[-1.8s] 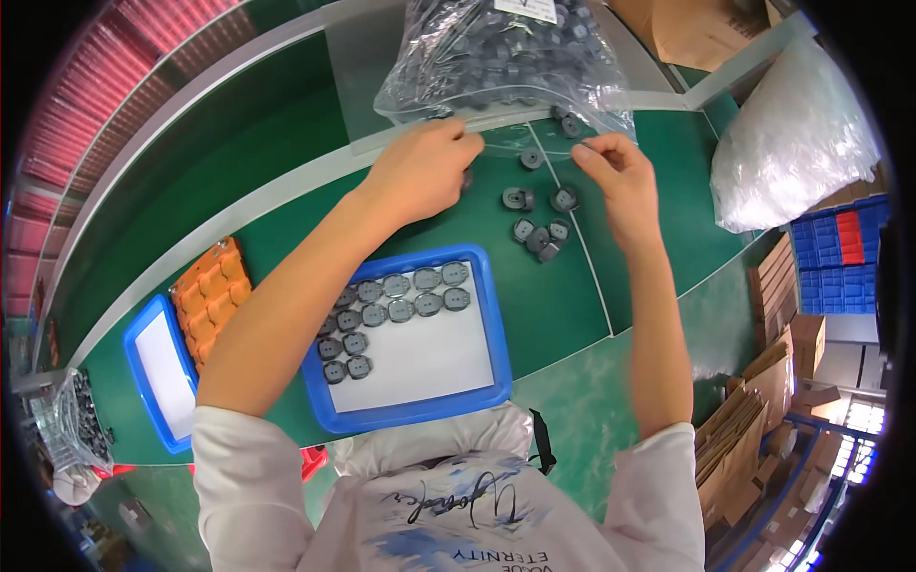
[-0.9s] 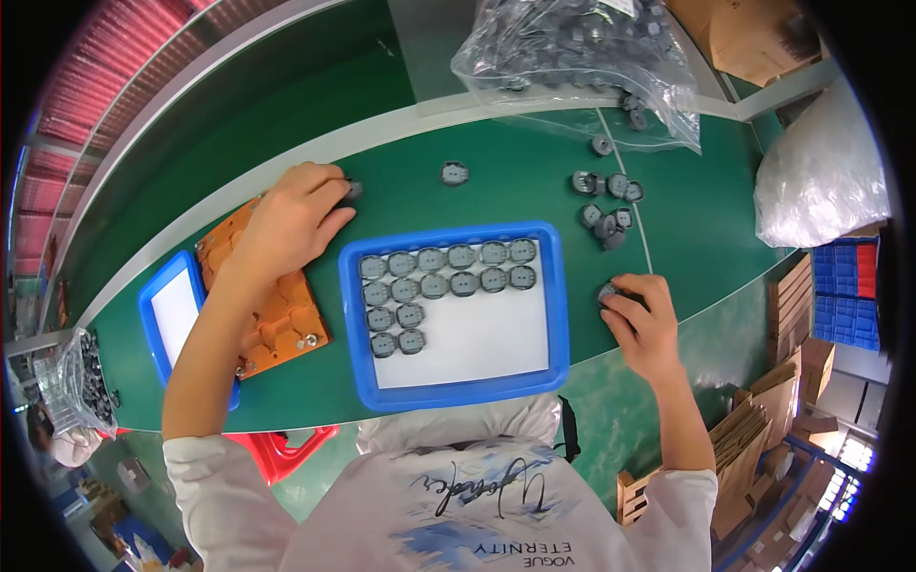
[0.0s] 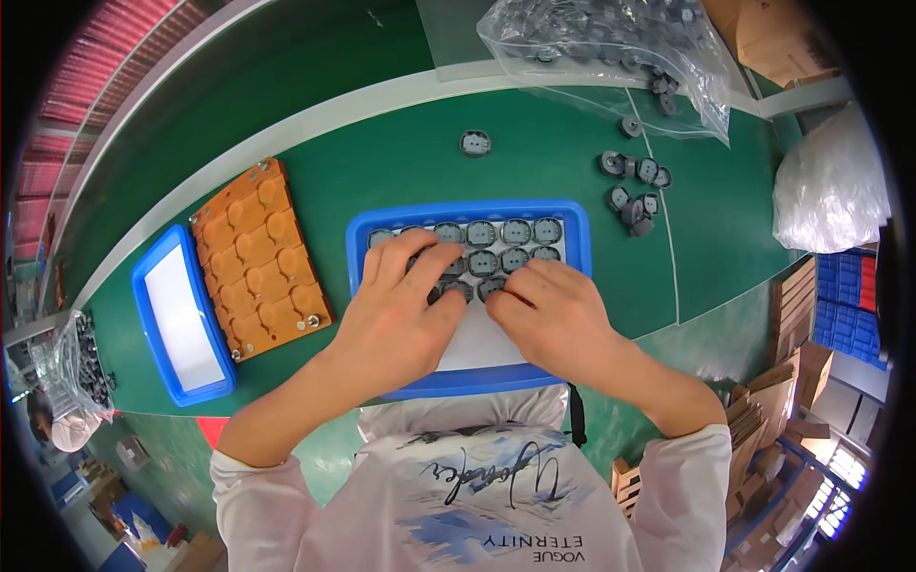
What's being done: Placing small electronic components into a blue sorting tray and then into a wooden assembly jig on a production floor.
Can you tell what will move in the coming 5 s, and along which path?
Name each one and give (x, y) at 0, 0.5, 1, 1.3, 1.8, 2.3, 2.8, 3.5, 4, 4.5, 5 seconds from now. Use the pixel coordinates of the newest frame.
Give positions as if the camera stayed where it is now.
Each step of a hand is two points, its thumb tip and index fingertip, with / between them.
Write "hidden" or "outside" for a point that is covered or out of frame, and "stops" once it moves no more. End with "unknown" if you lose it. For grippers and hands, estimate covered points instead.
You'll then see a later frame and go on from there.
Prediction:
small gray component: (475, 143) (479, 144) (430, 276) (403, 354) (399, 347) (402, 346) hidden hidden (394, 350) stops
small gray component: hidden hidden hidden (664, 241) (665, 248) (434, 348) (430, 348) stops
small gray component: hidden hidden (615, 199) (615, 199) (615, 199) (615, 199) (615, 199) hidden hidden (453, 320) (459, 292)
small gray component: hidden hidden hidden (627, 245) (627, 245) (627, 245) (624, 227) (650, 247) (668, 253) (493, 324) (487, 316)
left hand: (444, 319)/(445, 302) (462, 157)/(477, 134) (364, 338)/(362, 323) (402, 374)/(401, 367) (388, 366)/(384, 361) (396, 365)/(396, 354) (498, 289)/(503, 272) (611, 248)/(620, 241) (622, 263)/(618, 257) (451, 341)/(452, 330) (462, 322)/(463, 306)
right hand: (509, 320)/(504, 310) (628, 233)/(641, 213) (655, 260)/(658, 242) (677, 249)/(666, 233) (666, 256)/(671, 248) (463, 370)/(452, 362) (624, 242)/(635, 227) (649, 248)/(654, 241) (660, 262)/(665, 254) (521, 347)/(514, 340) (519, 324)/(519, 313)

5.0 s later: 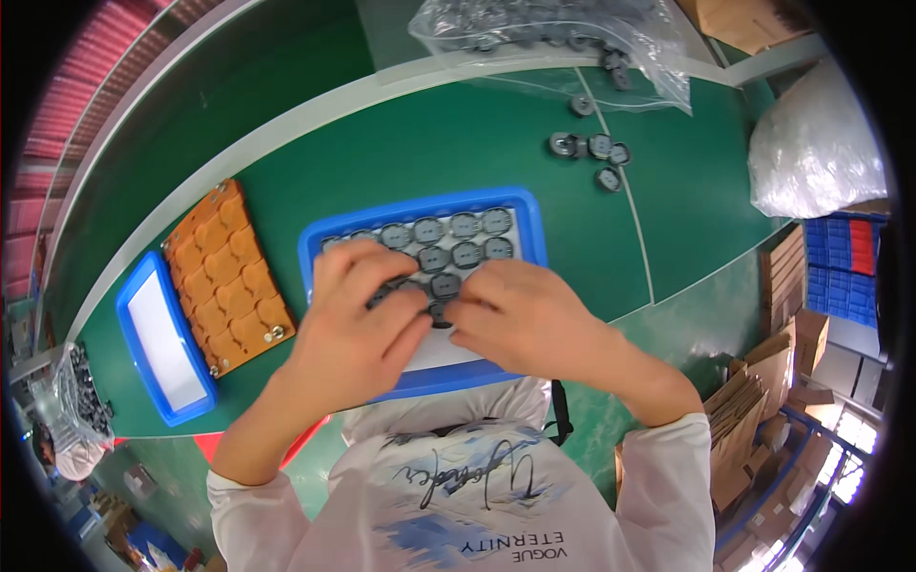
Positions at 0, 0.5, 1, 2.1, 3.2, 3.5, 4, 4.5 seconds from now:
small gray component: (412, 292) (409, 320) stops
small gray component: hidden hidden (386, 120) (382, 152) (403, 345) (420, 347) stops
small gray component: hidden (567, 128) (501, 108) (600, 234) (446, 341) stops
left hand: (420, 321)/(416, 305) (537, 135)/(532, 125) (384, 128)/(388, 113) (366, 178)/(375, 165) (418, 369)/(426, 346) (394, 367)/(396, 343) (381, 373)/(381, 349) (387, 372)/(385, 345)
right hand: (481, 318)/(478, 307) (577, 144)/(584, 124) (515, 127)/(519, 101) (601, 257)/(606, 240) (474, 321)/(466, 296) (460, 322)/(452, 298) (462, 331)/(453, 301) (457, 362)/(461, 330)

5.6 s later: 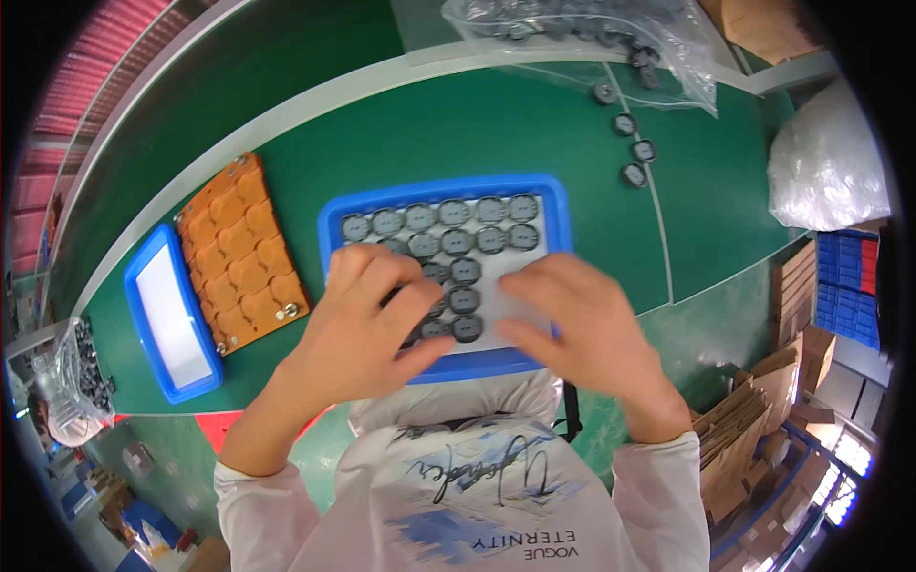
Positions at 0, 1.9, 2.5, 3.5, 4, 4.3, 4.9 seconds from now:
small gray component: (634, 174) (644, 220) (540, 293) (533, 270) stops
small gray component: (604, 93) (604, 93) (604, 93) (511, 104) (455, 117) (411, 139) (393, 135)
small gray component: hidden (650, 151) (650, 151) (646, 154) (632, 197) stops
left hand: (440, 335)/(441, 295) (543, 145)/(538, 142) (487, 319)/(503, 301) (610, 115)/(606, 91) (449, 115)/(463, 108) (408, 123)/(407, 118) (384, 150)/(390, 140)
right hand: (518, 315)/(522, 280) (653, 239)/(650, 226) (557, 316)/(557, 308) (639, 164)/(646, 140) (639, 217)/(642, 204) (640, 217)/(642, 205) (639, 226)/(641, 210)

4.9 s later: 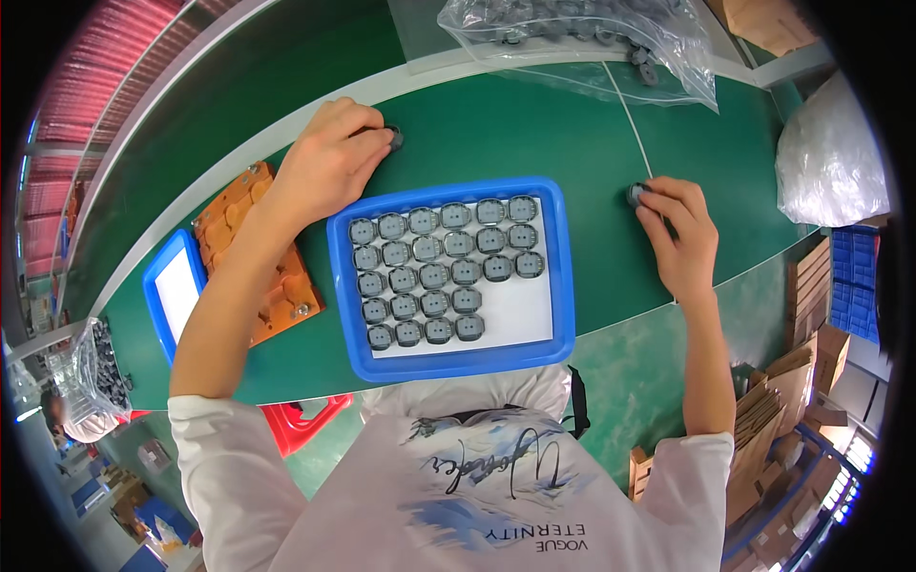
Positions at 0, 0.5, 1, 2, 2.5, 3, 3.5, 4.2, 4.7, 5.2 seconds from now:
blue sorting tray with components: (452, 279) (452, 279) (452, 279) (452, 279) (452, 279) (452, 279) (452, 279) (452, 279) (456, 282) (420, 216)
small gray component: (434, 276) (434, 276) (434, 276) (434, 276) (434, 276) (434, 276) (434, 276) (437, 277) (438, 278) (403, 206)
small gray component: (465, 272) (465, 272) (465, 272) (465, 272) (465, 272) (465, 272) (465, 272) (465, 272) (469, 275) (437, 200)
small gray component: (379, 336) (379, 336) (379, 336) (379, 336) (379, 336) (379, 336) (379, 336) hidden hidden (344, 279)
small gray component: (408, 333) (408, 333) (408, 333) (408, 333) (408, 333) (408, 333) hidden hidden hidden (372, 275)
small gray component: (435, 303) (435, 303) (435, 303) (435, 303) (435, 303) (435, 303) hidden hidden hidden (398, 238)
small gray component: (467, 299) (467, 299) (467, 299) (467, 299) (467, 299) (467, 299) hidden hidden (470, 304) (434, 232)
small gray component: (438, 330) (438, 330) (438, 330) (438, 330) (438, 330) (438, 330) hidden hidden (442, 333) (408, 270)
small gray component: (469, 327) (469, 327) (469, 327) (469, 327) (469, 327) (469, 327) hidden hidden (472, 330) (444, 265)
small gray component: (497, 267) (497, 267) (497, 267) (497, 267) (497, 267) (497, 267) (497, 267) (497, 267) (501, 271) (478, 196)
small gray component: (530, 265) (530, 265) (530, 265) (530, 265) (530, 265) (530, 265) (530, 265) (530, 265) (534, 267) (517, 192)
small gray component: (394, 139) (505, 294) (500, 296) (500, 296) (500, 296) (500, 296) (500, 296) (500, 296) (501, 300) (480, 227)
small gray component: (637, 194) (534, 301) (530, 292) (530, 292) (530, 292) (530, 292) (530, 292) (530, 292) (532, 294) (518, 224)
small gray component: hidden hidden hidden (387, 155) (391, 156) (427, 200) (504, 324) (503, 321) (502, 326) (487, 260)
small gray component: hidden hidden hidden (600, 191) (597, 239) (601, 238) (586, 268) (528, 318) (533, 322) (522, 260)
left hand: (386, 153)/(391, 143) (493, 318)/(504, 306) (508, 234)/(514, 218) (387, 155)/(390, 141) (375, 170)/(387, 156) (412, 223)/(418, 207) (484, 352)/(496, 334) (482, 346)/(499, 327) (448, 353)/(453, 321) (220, 355)/(213, 339)
right hand: (642, 220)/(643, 204) (552, 322)/(549, 316) (586, 219)/(587, 188) (584, 189)/(602, 174) (597, 263)/(602, 228) (603, 260)/(601, 245) (599, 286)/(599, 278) (551, 341)/(547, 328) (561, 295)/(568, 258) (549, 205)/(549, 199)

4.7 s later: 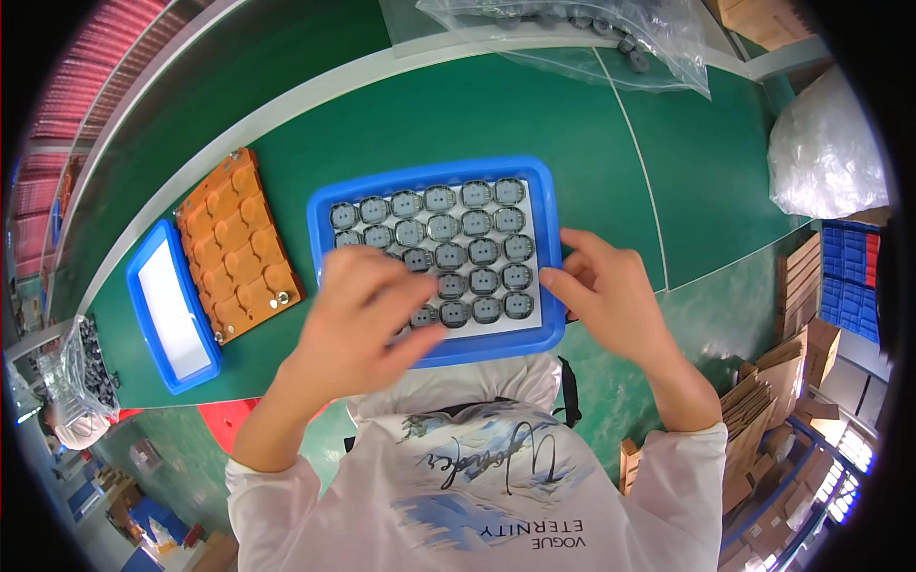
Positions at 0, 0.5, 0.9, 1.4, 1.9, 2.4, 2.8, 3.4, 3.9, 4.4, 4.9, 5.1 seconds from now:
blue sorting tray with components: (437, 263) (397, 194) (277, 49) (234, 63) (221, 69) (176, 97) stops
orange wooden assembly jig: (236, 246) (236, 246) (246, 240) (290, 251) (350, 264) (388, 272) (470, 268) (464, 241) (481, 225) (462, 212) stops
small gray component: (418, 259) (388, 186) (283, 49) (244, 65) (237, 69) hidden hidden hidden hidden hidden hidden hidden
small gray component: (449, 255) (420, 178) (301, 37) (255, 55) (248, 58) hidden hidden hidden hidden hidden hidden hidden
small gray component: hidden (317, 262) (235, 106) (212, 117) (208, 121) hidden hidden hidden hidden hidden hidden hidden
small gray component: hidden (348, 256) (257, 94) (226, 105) (221, 109) hidden hidden hidden hidden hidden hidden hidden
small gray component: hidden (391, 218) (286, 64) (246, 79) (240, 82) hidden hidden hidden hidden hidden hidden hidden
small gray component: (451, 285) (432, 212) (313, 54) (265, 67) (258, 71) hidden hidden hidden hidden hidden hidden hidden
small gray component: (422, 316) (385, 250) (280, 83) (242, 93) (236, 98) hidden hidden hidden hidden hidden hidden hidden
small gray component: (454, 313) (423, 244) (303, 70) (257, 80) (251, 85) hidden hidden hidden hidden hidden hidden hidden
small gray component: (484, 252) (459, 174) (326, 26) (273, 43) (265, 47) hidden hidden hidden hidden hidden hidden hidden
small gray component: (518, 247) (499, 169) (351, 16) (288, 32) (280, 35) hidden hidden hidden hidden hidden hidden hidden
small gray component: (484, 282) (461, 205) (329, 42) (274, 56) (268, 59) hidden hidden hidden hidden hidden hidden hidden
small gray component: (517, 276) (501, 202) (353, 31) (292, 45) (284, 48) hidden hidden hidden hidden hidden hidden hidden
small gray component: (485, 309) (469, 241) (332, 60) (276, 69) (269, 73) hidden hidden hidden hidden hidden hidden hidden
small gray component: (518, 305) (506, 239) (359, 51) (295, 59) (287, 63) hidden hidden hidden hidden hidden hidden hidden
small gray component: hidden hidden hidden hidden hidden hidden hidden hidden hidden hidden (411, 240) (432, 216)
left hand: (429, 337)/(433, 303) (198, 345)/(191, 329) (266, 338)/(239, 302) (348, 342)/(308, 290) (332, 309)/(283, 251) (389, 355)/(329, 302) (440, 361)/(426, 341) (442, 321)/(420, 305) (447, 312)/(425, 286) (419, 243)/(407, 195) (401, 222)/(405, 194) (396, 208)/(402, 178)
right hand: (546, 277)/(553, 239) (533, 183)/(533, 177) (364, 15)/(374, 19) (300, 34)/(317, 22) (295, 63)/(303, 51) (489, 77)/(493, 61) (544, 19)/outside (553, 82)/(547, 59) (563, 66)/(555, 43) (453, 232)/(437, 196) (488, 183)/(458, 140) (470, 169)/(457, 141)

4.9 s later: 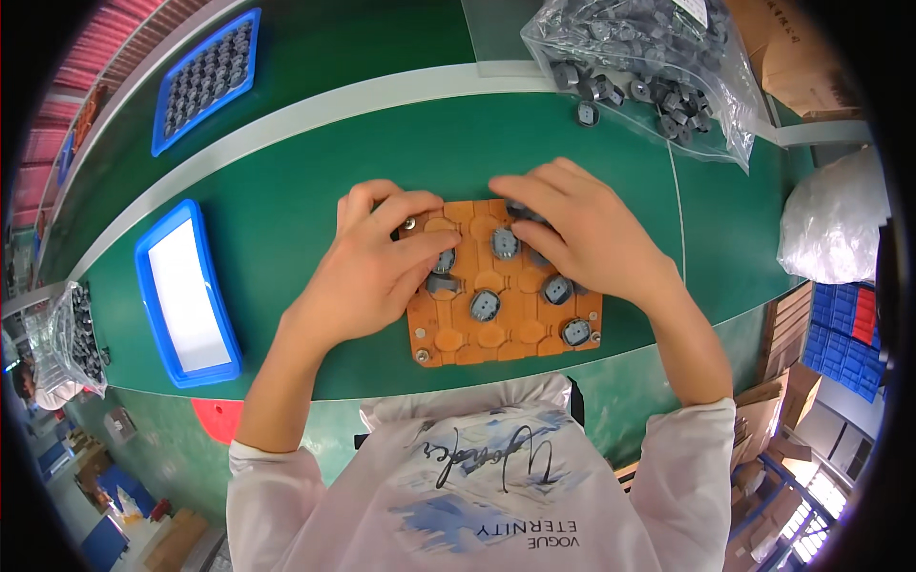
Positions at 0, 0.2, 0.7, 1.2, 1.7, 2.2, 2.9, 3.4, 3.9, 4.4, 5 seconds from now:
small gray component: (485, 305) (485, 305) (485, 305) (485, 305) (485, 305) (485, 305) (507, 278) (503, 250) (496, 242) (507, 248) (507, 248)
small gray component: (442, 260) (444, 245) (451, 234) (458, 221) (461, 220) (470, 211) (482, 200) (482, 200) (482, 200) hidden hidden
small gray component: (442, 285) (465, 264) (472, 224) (482, 227) (491, 219) (510, 208) (510, 208) (531, 201) (531, 196) (546, 193) (549, 190)
small gray component: hidden hidden (528, 213) (535, 211) (535, 211) (535, 211) (561, 185) (565, 183) (569, 181) stops
small gray component: hidden hidden hidden hidden (512, 276) (520, 263) (522, 255) (530, 249) stops
left hand: (433, 264)/(442, 239) (430, 248)/(441, 221) (447, 249)/(455, 210) (438, 230)/(447, 208) (451, 237)/(466, 210) (462, 227)/(476, 205) (505, 299)/(504, 265) (499, 267)/(498, 239) (502, 263)/(515, 243) (537, 211)/(551, 178) (539, 199)/(554, 175)
right hand: (523, 239)/(503, 193) (508, 223)/(499, 192) (506, 222)/(484, 185) (491, 200)/(484, 180) (526, 278)/(523, 267) (535, 287)/(524, 255) (546, 269)/(535, 240) (542, 216)/(538, 190) (540, 212)/(550, 189) (572, 191)/(570, 149) (586, 202)/(591, 175)

